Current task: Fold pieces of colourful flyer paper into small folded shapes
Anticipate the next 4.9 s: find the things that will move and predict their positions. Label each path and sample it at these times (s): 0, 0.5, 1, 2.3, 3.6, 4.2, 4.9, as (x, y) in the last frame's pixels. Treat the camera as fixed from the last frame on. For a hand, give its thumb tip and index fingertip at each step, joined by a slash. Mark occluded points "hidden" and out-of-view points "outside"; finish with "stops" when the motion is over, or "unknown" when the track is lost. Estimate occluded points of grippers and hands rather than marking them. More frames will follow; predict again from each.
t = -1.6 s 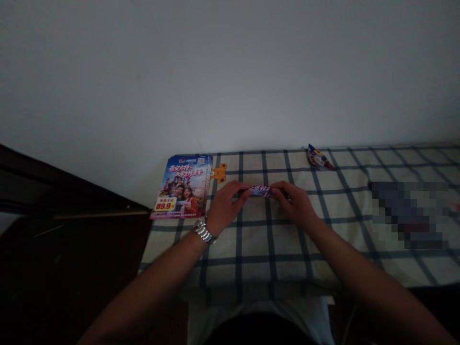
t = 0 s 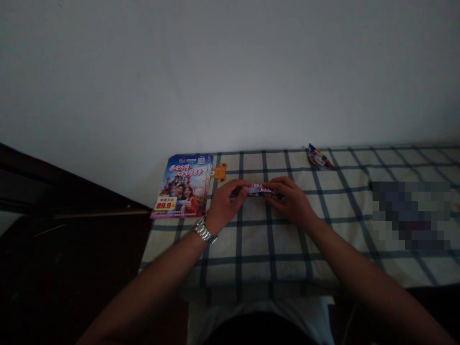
left hand: (247, 189)/(251, 188) (258, 201)/(258, 190) (255, 197)/(257, 196) (255, 202)/(256, 199) (251, 199)/(253, 196) (255, 201)/(255, 195) (256, 204)/(259, 192)
right hand: (267, 197)/(262, 186) (266, 200)/(260, 190) (266, 201)/(261, 196) (266, 202)/(264, 203) (268, 200)/(261, 198) (269, 197)/(267, 195) (270, 195)/(269, 193)

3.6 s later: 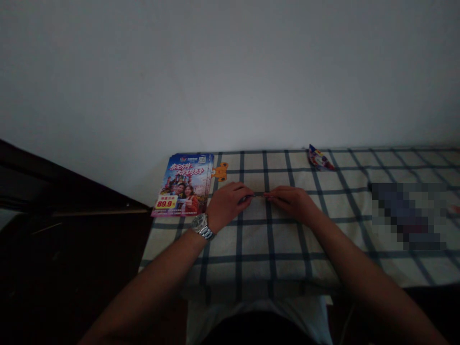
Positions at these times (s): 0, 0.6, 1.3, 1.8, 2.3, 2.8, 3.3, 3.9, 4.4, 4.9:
folded flyer paper boat: (259, 195) (262, 196) (264, 195) (263, 188) (263, 190) (264, 189) (264, 188) stops
left hand: (252, 199)/(253, 196) (255, 201)/(256, 195) (257, 204)/(259, 191) (259, 200)/(258, 190) (262, 203)/(261, 191) (260, 199)/(260, 190) (260, 200)/(260, 189) (259, 199)/(259, 189) (258, 198)/(257, 188) (263, 198)/(260, 187)
right hand: (269, 200)/(262, 197) (269, 196)/(267, 195) (270, 194)/(270, 192) (266, 200)/(264, 191) (264, 201)/(264, 192) (264, 200)/(265, 192) (263, 198)/(264, 190) (263, 199)/(264, 191) (263, 199)/(264, 192) (263, 196)/(262, 188)

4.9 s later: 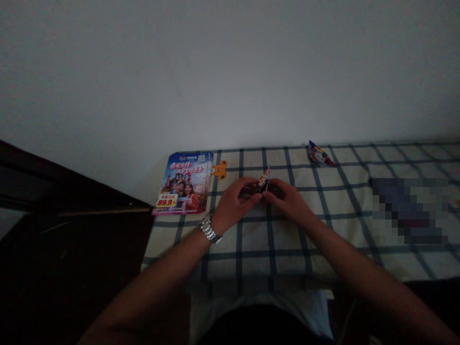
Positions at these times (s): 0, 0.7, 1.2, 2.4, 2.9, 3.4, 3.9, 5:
left hand: (262, 195)/(259, 185) (259, 194)/(256, 185) (261, 195)/(255, 185) (261, 196)/(255, 185) (259, 195)/(255, 185) (258, 194)/(253, 184) (258, 195)/(255, 181) (245, 186)/(246, 177)
right hand: (263, 193)/(261, 185) (263, 197)/(260, 188) (262, 196)/(264, 189) (263, 197)/(264, 188) (263, 196)/(265, 188) (264, 195)/(265, 187) (273, 183)/(271, 176) (271, 188)/(274, 179)

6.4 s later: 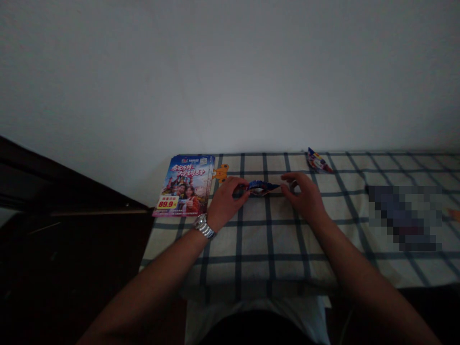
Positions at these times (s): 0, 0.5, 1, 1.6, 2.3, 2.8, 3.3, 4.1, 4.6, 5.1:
folded flyer paper boat: (259, 188) (260, 187) (260, 188) (259, 188) (258, 187) (260, 184) (261, 185) (256, 195) (261, 208) (257, 208)
folded flyer paper boat: (318, 162) (318, 162) (316, 163) (287, 169) (277, 174) stops
left hand: (248, 193)/(249, 186) (248, 192)/(250, 186) (247, 192)/(249, 188) (247, 192)/(250, 187) (246, 188)/(246, 185) (247, 188)/(246, 185) (249, 190)/(248, 187) (245, 185)/(245, 183) (255, 195)/(257, 192) (255, 194)/(254, 185)
right hand: (284, 186)/(282, 179) (314, 172)/(322, 162) (318, 172)/(318, 168) (297, 177)/(295, 174) (287, 181)/(286, 178) (285, 184)/(283, 178) (285, 188)/(286, 179) (280, 200)/(274, 193) (267, 203)/(261, 195) (266, 206)/(259, 193)

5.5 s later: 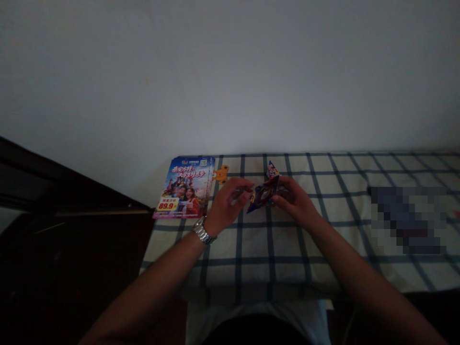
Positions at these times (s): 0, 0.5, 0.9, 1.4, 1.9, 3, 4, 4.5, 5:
folded flyer paper boat: (263, 194) (261, 191) (260, 187) (255, 184) (253, 183) (261, 190) (278, 181) stops
folded flyer paper boat: (275, 175) (275, 175) (275, 175) (276, 177) (263, 192) (259, 199) (262, 197) (261, 197) (257, 195)
right hand: (273, 199)/(273, 184) (273, 198)/(276, 182) (277, 194)/(284, 175) (281, 188)/(283, 181) (274, 199)/(270, 194) (274, 209)/(273, 188) (283, 186)/(284, 179) stops

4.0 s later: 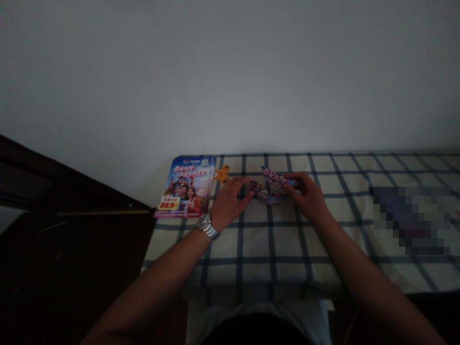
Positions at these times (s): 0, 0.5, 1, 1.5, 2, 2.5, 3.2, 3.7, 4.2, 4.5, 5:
folded flyer paper boat: (279, 180) (278, 180) (276, 181) (265, 184) (262, 190) (262, 191) (262, 191) (262, 192) (262, 193) stops
left hand: (252, 192)/(254, 181) (252, 193)/(253, 189) (251, 194)/(252, 190) (252, 197)/(252, 182) (251, 197)/(253, 180) (251, 197)/(256, 188) (252, 194)/(256, 189) (253, 194)/(254, 189) (252, 192)/(253, 190) (251, 191)/(251, 193) (257, 207)/(258, 189)
right hand: (284, 185)/(285, 178) (284, 186)/(285, 179) (285, 186)/(285, 181) (281, 194)/(282, 189) (277, 200)/(279, 198) (274, 202)/(275, 198) (274, 199)/(270, 188) (274, 198)/(267, 188) (271, 203)/(267, 187) (268, 206)/(263, 189) (268, 207)/(264, 189)

